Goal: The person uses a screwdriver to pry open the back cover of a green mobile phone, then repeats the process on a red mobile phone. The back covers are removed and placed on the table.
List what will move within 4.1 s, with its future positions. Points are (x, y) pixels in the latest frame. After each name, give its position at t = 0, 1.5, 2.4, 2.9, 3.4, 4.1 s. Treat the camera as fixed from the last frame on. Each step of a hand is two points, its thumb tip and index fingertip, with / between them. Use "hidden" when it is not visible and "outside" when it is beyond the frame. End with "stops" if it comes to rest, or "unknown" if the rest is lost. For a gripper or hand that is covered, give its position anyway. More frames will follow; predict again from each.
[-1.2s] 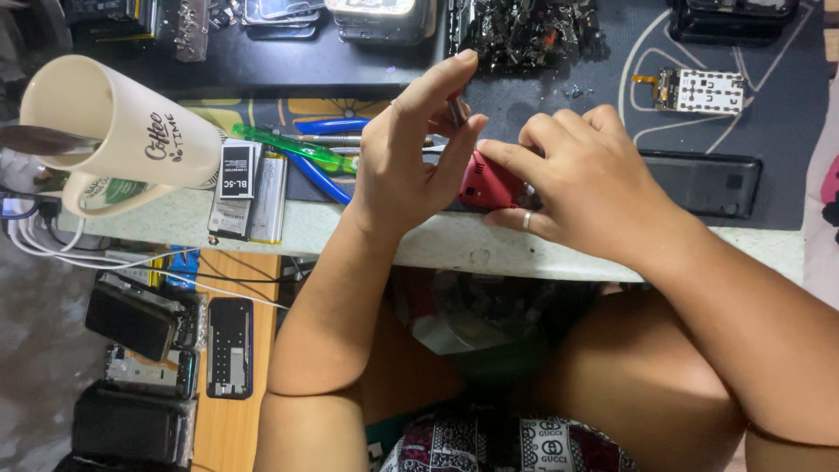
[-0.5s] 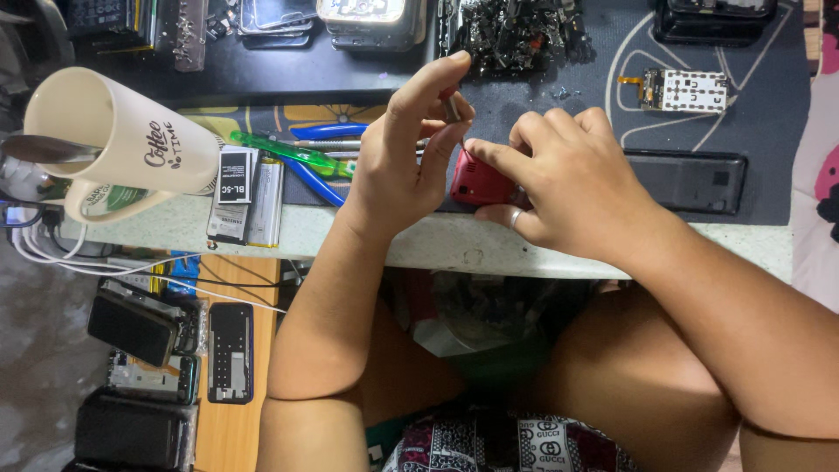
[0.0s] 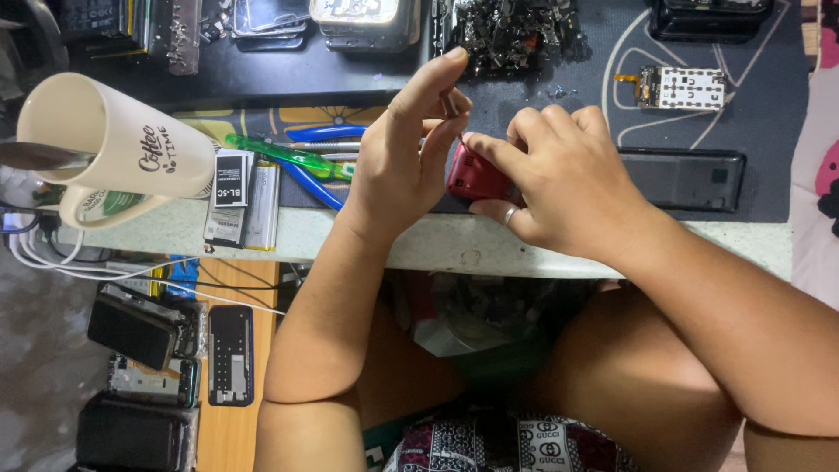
left hand: (463, 114)/(448, 60) (473, 124)/(459, 60) (462, 125)/(462, 74) (462, 130)/(466, 77) (463, 134)/(462, 78) (467, 119)/(433, 55)

